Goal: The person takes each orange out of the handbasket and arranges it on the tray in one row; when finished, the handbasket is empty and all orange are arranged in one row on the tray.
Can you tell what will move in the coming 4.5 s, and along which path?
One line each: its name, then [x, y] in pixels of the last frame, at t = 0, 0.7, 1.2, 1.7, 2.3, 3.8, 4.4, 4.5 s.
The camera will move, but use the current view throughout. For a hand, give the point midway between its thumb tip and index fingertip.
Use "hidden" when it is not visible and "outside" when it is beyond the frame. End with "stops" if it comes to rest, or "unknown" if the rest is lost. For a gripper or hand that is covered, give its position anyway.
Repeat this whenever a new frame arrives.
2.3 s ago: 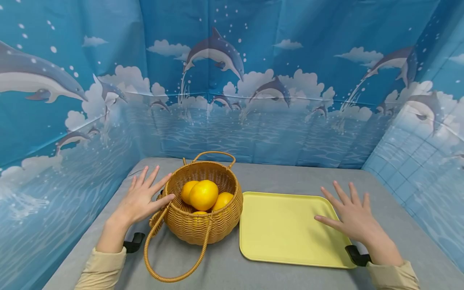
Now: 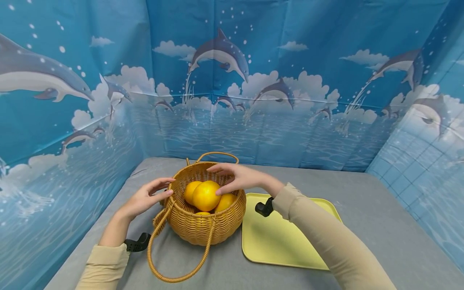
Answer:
orange: [207, 196] [206, 196] [207, 197] [206, 197] [208, 191] [263, 178] [261, 193] [260, 194]
right hand: [220, 180] [213, 190] [210, 194] [209, 196] [212, 191] [269, 168] [267, 183] [265, 184]

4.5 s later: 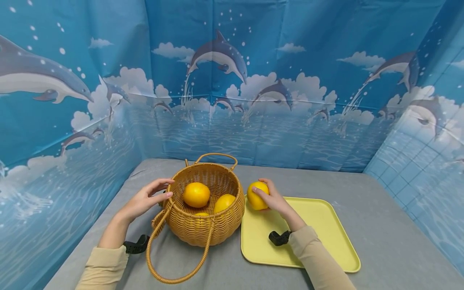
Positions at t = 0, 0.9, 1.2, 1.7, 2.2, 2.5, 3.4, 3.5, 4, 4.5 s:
right hand: [263, 184] [262, 194] [262, 195] [263, 194] [263, 194] [263, 194] [268, 179] [263, 177] [234, 178] [229, 190]

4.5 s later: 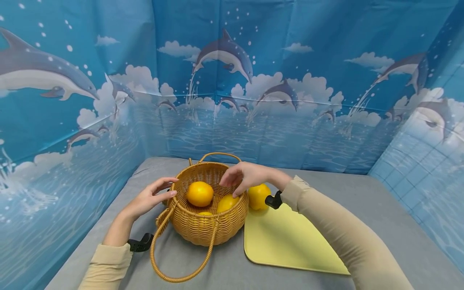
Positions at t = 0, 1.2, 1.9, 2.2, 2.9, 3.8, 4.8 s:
orange: [228, 203] [227, 203] [222, 203] [221, 203] [220, 202] [216, 203] [216, 203]
right hand: [233, 190] [231, 196] [230, 196] [228, 198] [224, 199] [221, 204] [222, 205]

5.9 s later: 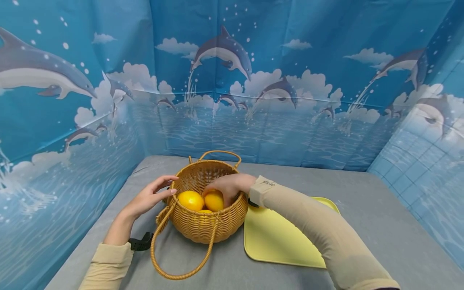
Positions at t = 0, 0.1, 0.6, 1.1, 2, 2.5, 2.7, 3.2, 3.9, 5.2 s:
orange: [215, 201] [215, 201] [215, 200] [213, 196] [257, 163] [280, 175] [284, 181] [284, 189] [284, 195] [284, 197]
right hand: [220, 205] [219, 204] [220, 204] [218, 199] [265, 162] [289, 173] [293, 179] [293, 186] [292, 193] [294, 194]

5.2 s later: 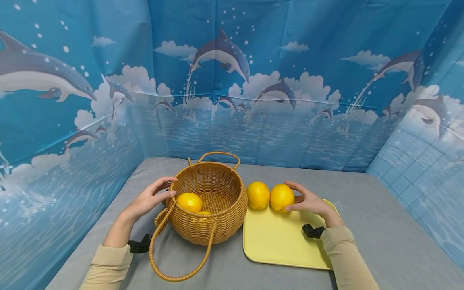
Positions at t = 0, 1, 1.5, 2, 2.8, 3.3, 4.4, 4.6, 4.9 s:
right hand: [292, 195] [295, 191] [292, 183] [270, 176] [233, 170] [211, 176] [198, 184] [197, 187] [197, 190]

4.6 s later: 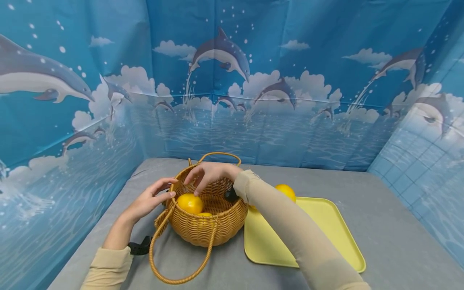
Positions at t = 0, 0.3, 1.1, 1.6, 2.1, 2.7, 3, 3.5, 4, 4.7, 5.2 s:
orange: [190, 205] [190, 205] [190, 204] [192, 203] [193, 202] [194, 202] [195, 201] [198, 201] [201, 201] [204, 201] [207, 201]
right hand: [197, 188] [198, 191] [200, 199] [201, 197] [200, 192] [201, 196] [201, 193] [205, 195] [208, 197] [206, 198] [212, 199]

